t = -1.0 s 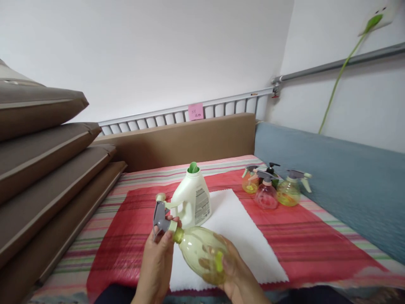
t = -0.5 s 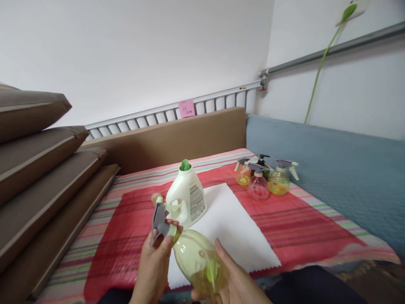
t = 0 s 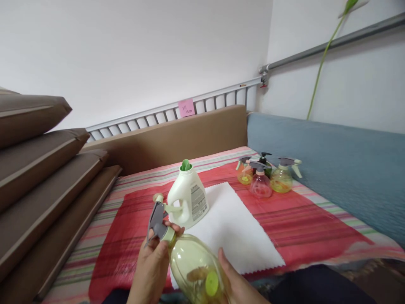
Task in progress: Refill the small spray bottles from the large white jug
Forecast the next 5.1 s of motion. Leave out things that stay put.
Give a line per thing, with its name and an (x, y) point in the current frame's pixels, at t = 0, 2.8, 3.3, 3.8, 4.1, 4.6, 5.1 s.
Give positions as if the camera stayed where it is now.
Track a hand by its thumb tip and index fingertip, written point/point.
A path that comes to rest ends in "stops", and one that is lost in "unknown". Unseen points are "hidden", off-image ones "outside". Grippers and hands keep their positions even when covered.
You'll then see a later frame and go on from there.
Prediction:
yellow spray bottle: (197, 270) (124, 217) stops
grey and pale green spray head: (159, 221) (113, 205) stops
pink spray bottle: (261, 185) hidden hidden hidden (195, 250) (177, 273) (173, 278)
grey and pink spray head: (258, 166) hidden hidden hidden (187, 217) (156, 228) (128, 244)

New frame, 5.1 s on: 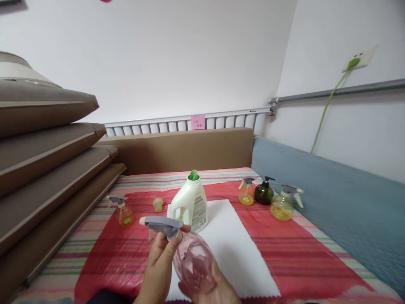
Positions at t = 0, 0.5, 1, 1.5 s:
pink spray bottle: (194, 263) (195, 274) (200, 264) (200, 260)
grey and pink spray head: (164, 225) (163, 227) (168, 223) (152, 218)
left hand: (178, 233)/(183, 230) (177, 234)/(182, 231) (181, 232)/(185, 230) (167, 219)/(167, 213)
right hand: (212, 255)/(191, 254) (218, 265)/(188, 262) (218, 253)/(191, 248) (210, 257)/(194, 244)

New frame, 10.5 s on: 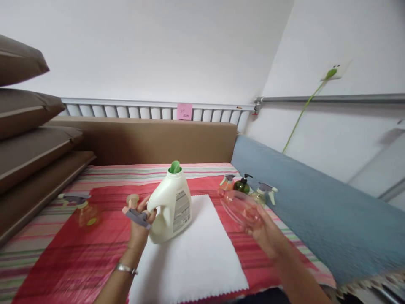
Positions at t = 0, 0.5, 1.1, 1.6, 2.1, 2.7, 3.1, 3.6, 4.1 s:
pink spray bottle: (241, 209) (229, 238) (202, 255) (198, 261) (174, 280) (163, 300) outside outside outside
grey and pink spray head: (139, 217) (117, 228) (70, 250) (52, 268) (102, 289) (86, 288) (77, 290) (83, 291) (82, 290)
right hand: (255, 203)/(245, 199) (243, 233)/(231, 235) (213, 244)/(203, 234) (217, 250)/(209, 239) (198, 268)/(190, 239) (189, 278)/(167, 271) (182, 282)/(161, 269) (179, 282)/outside (185, 281)/(149, 288)

